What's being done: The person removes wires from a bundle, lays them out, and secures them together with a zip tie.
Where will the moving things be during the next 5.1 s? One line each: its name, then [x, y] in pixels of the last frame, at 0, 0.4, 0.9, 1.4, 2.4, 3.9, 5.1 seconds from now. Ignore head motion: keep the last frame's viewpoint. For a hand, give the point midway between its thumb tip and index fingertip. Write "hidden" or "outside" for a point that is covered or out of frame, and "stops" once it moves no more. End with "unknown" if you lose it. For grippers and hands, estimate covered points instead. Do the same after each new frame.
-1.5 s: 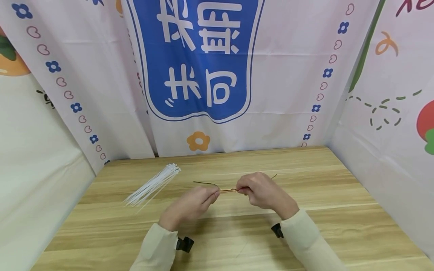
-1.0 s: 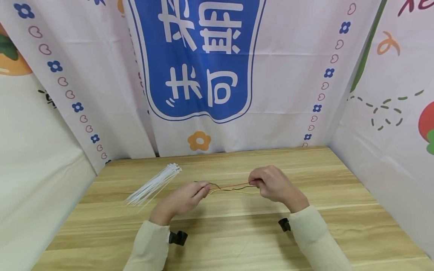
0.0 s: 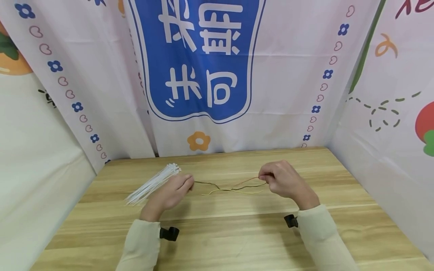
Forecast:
left hand: [187, 184] [197, 190] [198, 194] [200, 197] [190, 189] [196, 193] [192, 193]
right hand: [255, 178] [255, 178] [258, 176] [259, 181] [258, 185] stops

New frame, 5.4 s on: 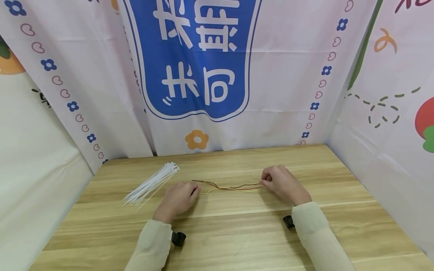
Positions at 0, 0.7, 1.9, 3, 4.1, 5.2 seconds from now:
small dark bundle of wires: hidden [199, 193] [211, 198] [217, 202] hidden hidden
left hand: [191, 193] [199, 197] [210, 201] [216, 204] [214, 200] [197, 194]
right hand: [255, 183] [245, 185] [220, 199] [217, 201] [221, 193] [234, 188]

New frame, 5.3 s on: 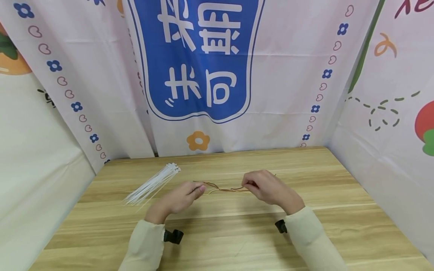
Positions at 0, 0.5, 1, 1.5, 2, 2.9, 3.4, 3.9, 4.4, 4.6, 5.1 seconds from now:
left hand: [196, 194] [192, 193] [188, 187] [185, 182] [181, 182] [188, 183] [191, 188] [189, 191] stops
right hand: [237, 188] [241, 186] [239, 188] [236, 192] [230, 201] [246, 182] [252, 179] [258, 176] stops

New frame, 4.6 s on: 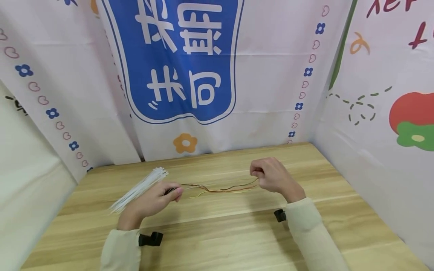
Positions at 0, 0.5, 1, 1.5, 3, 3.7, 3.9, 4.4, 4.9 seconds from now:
small dark bundle of wires: [170, 190] [168, 191] [171, 191] [173, 194] [181, 198] [185, 198] [187, 199] [192, 197] [198, 199]
left hand: [174, 195] [174, 195] [174, 194] [173, 198] [178, 202] [184, 204] [185, 203] [190, 202] [195, 204]
right hand: [247, 174] [248, 175] [246, 178] [247, 181] [248, 184] [239, 184] [233, 186] [219, 190] [209, 198]

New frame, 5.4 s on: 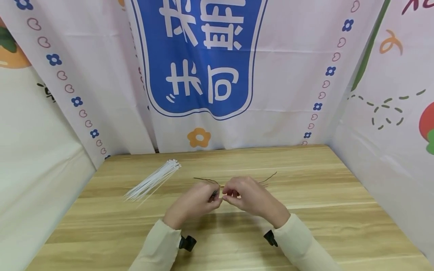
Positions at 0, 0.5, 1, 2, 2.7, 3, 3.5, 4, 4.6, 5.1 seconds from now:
green wire: hidden hidden hidden [225, 187] [228, 186] [224, 183] [225, 181] [228, 176] [231, 174] [227, 174]
small dark bundle of wires: [214, 196] [218, 197] [224, 196] hidden hidden hidden hidden hidden hidden hidden
left hand: [212, 200] [216, 202] [222, 198] [214, 196] [206, 192] [200, 188] [192, 185] [185, 184] [176, 181] [171, 181]
right hand: [217, 197] [215, 199] [221, 198] [224, 190] [233, 183] [234, 183] [244, 181] [257, 174] [265, 171] [265, 172]

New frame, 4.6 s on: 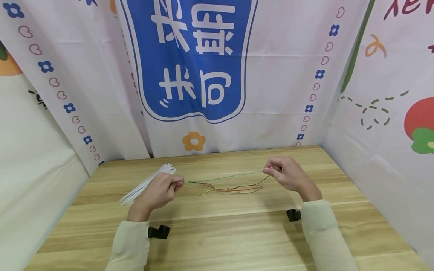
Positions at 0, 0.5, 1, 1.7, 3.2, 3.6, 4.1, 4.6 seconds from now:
green wire: [224, 177] [221, 177] [220, 176] [222, 177] [223, 187] [224, 189] stops
small dark bundle of wires: hidden hidden hidden [163, 185] [169, 188] [172, 189] [176, 191] [176, 191]
left hand: [170, 185] [165, 185] [158, 185] [161, 187] [175, 190] [178, 188] [179, 191] [176, 195]
right hand: [259, 173] [258, 174] [264, 173] [267, 173] [266, 178] [265, 180] stops

